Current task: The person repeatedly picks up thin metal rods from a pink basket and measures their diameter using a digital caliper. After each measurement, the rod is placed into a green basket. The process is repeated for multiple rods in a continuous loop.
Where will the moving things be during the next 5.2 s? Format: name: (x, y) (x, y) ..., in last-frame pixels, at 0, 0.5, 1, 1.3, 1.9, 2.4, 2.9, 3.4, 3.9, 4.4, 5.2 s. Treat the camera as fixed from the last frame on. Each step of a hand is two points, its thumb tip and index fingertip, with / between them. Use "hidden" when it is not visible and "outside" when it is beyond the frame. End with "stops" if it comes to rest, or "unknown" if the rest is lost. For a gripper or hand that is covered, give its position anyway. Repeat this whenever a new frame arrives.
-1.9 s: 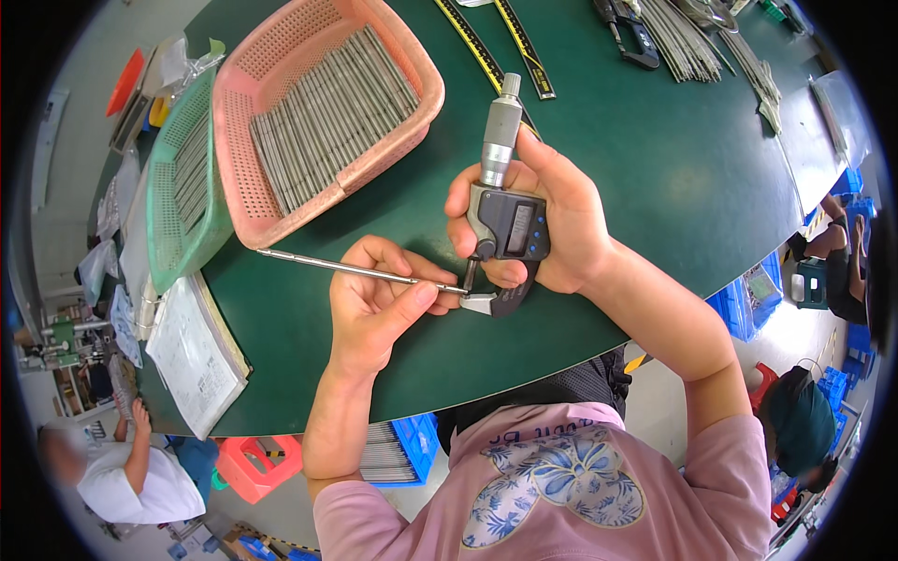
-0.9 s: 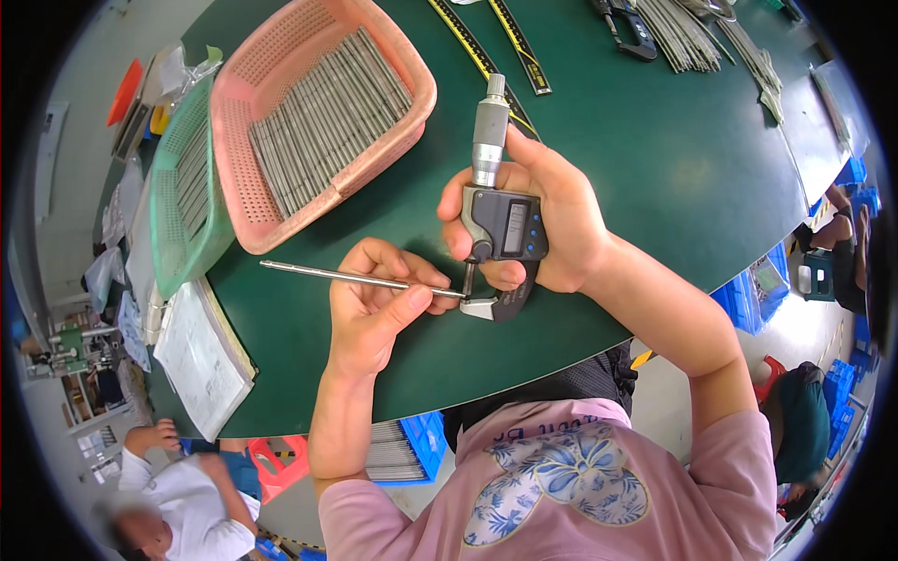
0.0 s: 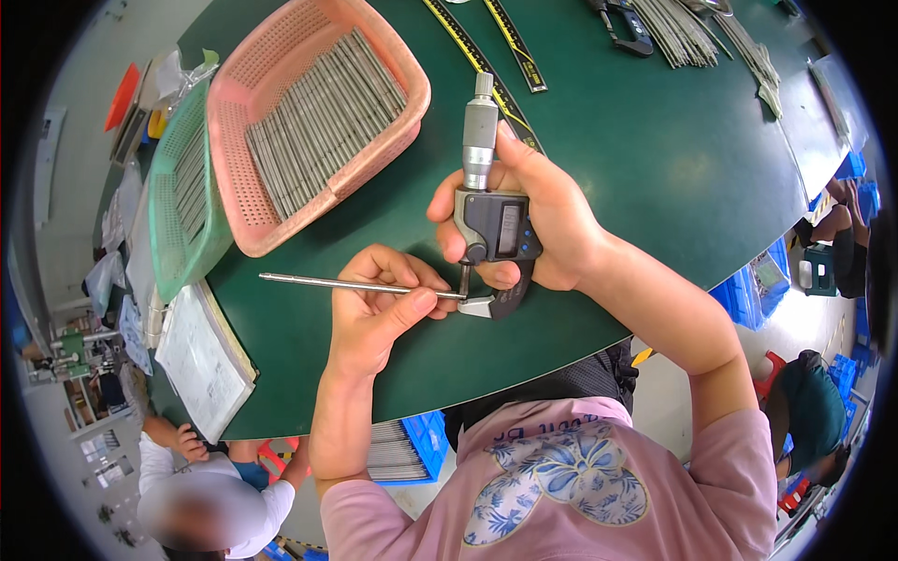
digital micrometer: (491, 220) (493, 224) (494, 221) (509, 194) (510, 201) (492, 224) (504, 223) (500, 229) (500, 221) (495, 224) (493, 227)
thin metal rod: (363, 286) (362, 291) (361, 289) (429, 243) (400, 284) (338, 297) (364, 296) (366, 296) (370, 282) (366, 300) (367, 301)
left hand: (429, 292)/(409, 284) (427, 300)/(408, 286) (410, 280)/(411, 272) (424, 303)/(435, 287) (368, 366)/(392, 263) (394, 275)/(407, 270) (423, 287)/(440, 289) (429, 296)/(442, 293) (443, 297)/(433, 283) (446, 311)/(432, 293) (444, 304)/(429, 297)
right hand: (507, 116)/(444, 216) (501, 119)/(452, 224) (507, 115)/(449, 217) (502, 151)/(466, 180) (475, 202)/(475, 195) (483, 176)/(455, 221) (514, 131)/(457, 218) (500, 128)/(456, 228) (508, 115)/(452, 226) (505, 123)/(448, 225) (504, 122)/(445, 227)

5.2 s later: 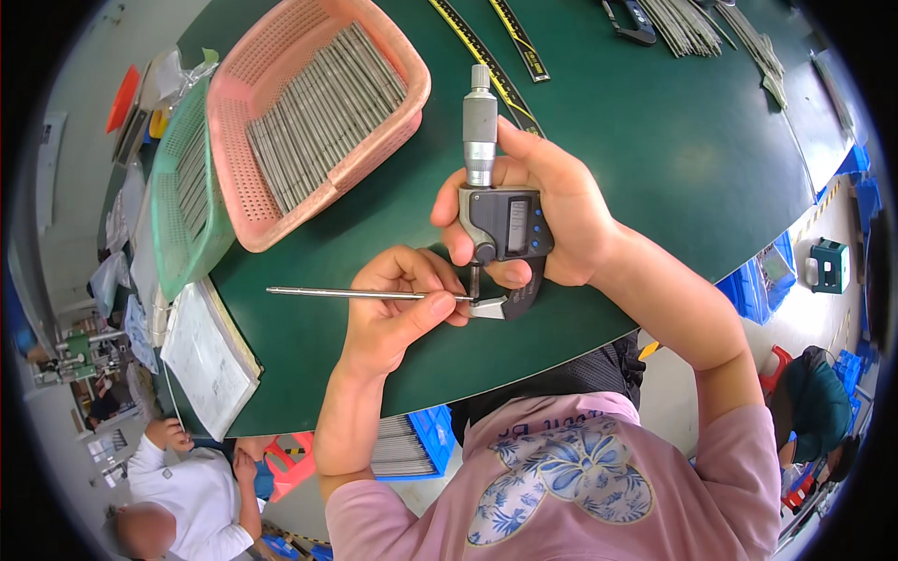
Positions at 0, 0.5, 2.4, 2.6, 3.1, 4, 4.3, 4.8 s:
digital micrometer: (498, 217) (499, 219) (510, 217) (507, 211) (499, 217) (497, 222) (528, 186) (538, 186)
thin metal rod: (370, 295) (375, 293) (219, 192) (220, 170) hidden hidden hidden hidden
thin metal rod: hidden hidden hidden hidden hidden (230, 149) (333, 246) (339, 211)
left hand: (449, 297)/(433, 290) (449, 296)/(436, 288) (209, 203)/(211, 200) (203, 200)/(205, 193) (281, 93)/(280, 81) (303, 170)/(305, 162) (398, 252)/(401, 235) (417, 215)/(412, 210)
right hand: (507, 110)/(449, 218) (502, 111)/(454, 226) (515, 115)/(472, 200) (511, 118)/(467, 203) (495, 135)/(455, 212) (505, 130)/(452, 214) (549, 83)/(472, 170) (552, 157)/(498, 136)

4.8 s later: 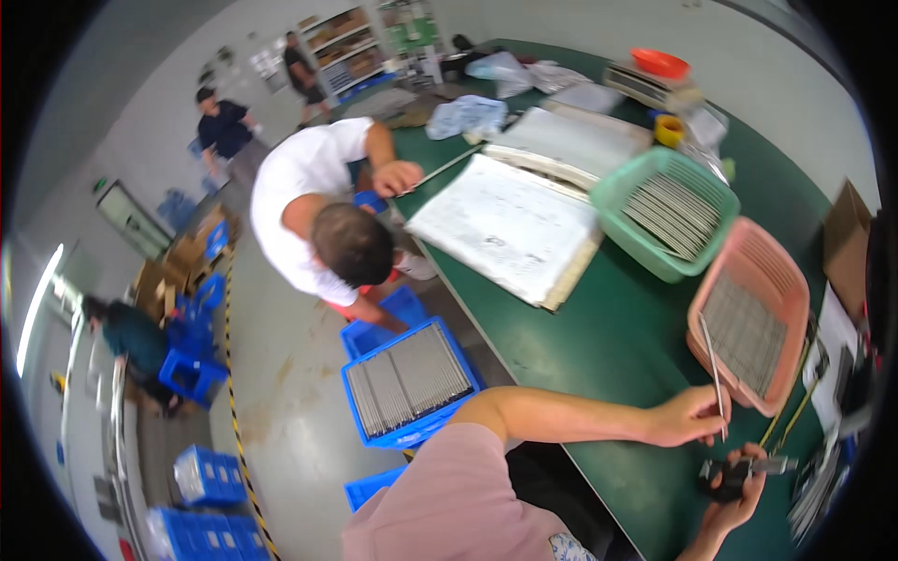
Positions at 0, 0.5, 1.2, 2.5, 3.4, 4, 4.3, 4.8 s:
thin metal rod: (714, 374) (716, 361) (704, 399) (703, 403) (698, 409) stops
left hand: (723, 424)/(723, 420) (731, 404)/(731, 403) (705, 433)/(707, 433) (696, 443)/(701, 436) (689, 458)/(699, 441) (691, 454)/(696, 438) stops
right hand: (758, 474)/(754, 445) (745, 477)/(750, 448) (774, 459)/(742, 443) (776, 451)/(741, 443) (773, 444)/(736, 441) (771, 450)/(742, 437) (772, 446)/(737, 443) (772, 446)/(736, 442)

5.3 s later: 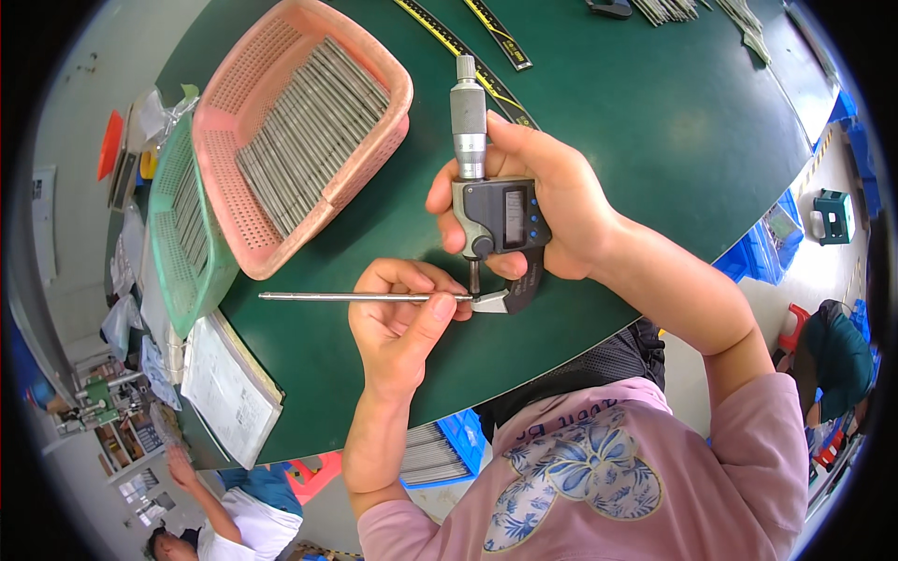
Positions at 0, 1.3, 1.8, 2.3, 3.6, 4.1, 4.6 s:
digital micrometer: (492, 209) (456, 254) (515, 77) outside (483, 210) (489, 210) (507, 187)
thin metal rod: (366, 296) (394, 243) (450, 84) outside hidden hidden hidden
thin metal rod: hidden hidden hidden hidden hidden (245, 166) (212, 236)
left hand: (448, 296)/(424, 284) (461, 284)/(414, 227) (507, 306)/(444, 224) (513, 261)/(513, 232) (275, 116)/(264, 113) (256, 156)/(243, 141) (258, 209)/(257, 202)
right hand: (498, 108)/(442, 198) (434, 296)/(431, 261) (512, 120)/(500, 89) outside (461, 190)/(442, 219) (473, 183)/(445, 218) (497, 117)/(454, 179)

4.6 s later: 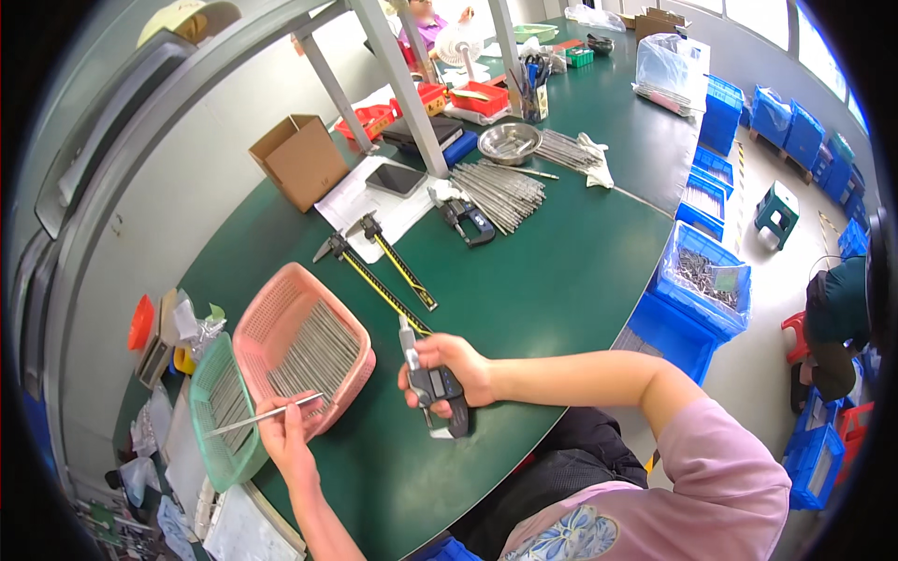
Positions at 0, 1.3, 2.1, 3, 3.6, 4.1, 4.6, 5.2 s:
digital micrometer: (431, 383) (421, 388) (417, 392) stops
thin metal rod: (264, 415) (353, 447) (357, 448) (360, 454) stops
left hand: (293, 404)/(291, 401) (378, 441)/(378, 436) (393, 445)/(379, 438) (400, 449)/(379, 439) (396, 449)/(383, 445) (399, 451)/(386, 445) stops
right hand: (416, 345)/(401, 385) (413, 333)/(396, 388) (403, 338)/(397, 397) stops

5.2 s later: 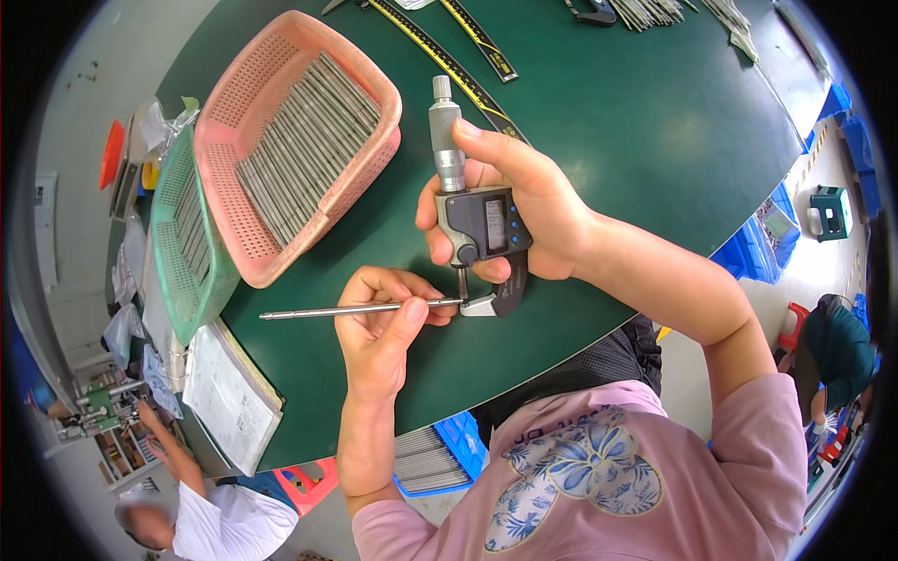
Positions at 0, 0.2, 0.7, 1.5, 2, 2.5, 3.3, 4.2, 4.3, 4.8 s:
digital micrometer: (476, 219) (475, 220) (469, 223) (441, 257) (476, 294) (457, 236) (461, 231) (490, 193) stops
thin metal rod: (362, 309) (362, 308) (360, 312) (602, 30) outside hidden hidden hidden hidden hidden
thin metal rod: hidden hidden hidden hidden hidden hidden (268, 161) (349, 268) stops
left hand: (420, 300)/(407, 295) (418, 300)/(406, 295) (418, 300)/(403, 298) (648, 41)/(608, 62) outside (281, 96)/(277, 97) (303, 159)/(300, 145) (385, 267)/(391, 256) stops
right hand: (465, 119)/(435, 222) (464, 118)/(432, 220) (469, 123)/(426, 216) (414, 179)/(405, 254) (411, 195)/(402, 257) (427, 200)/(412, 244) (445, 186)/(421, 231) (498, 99)/(447, 187) stops

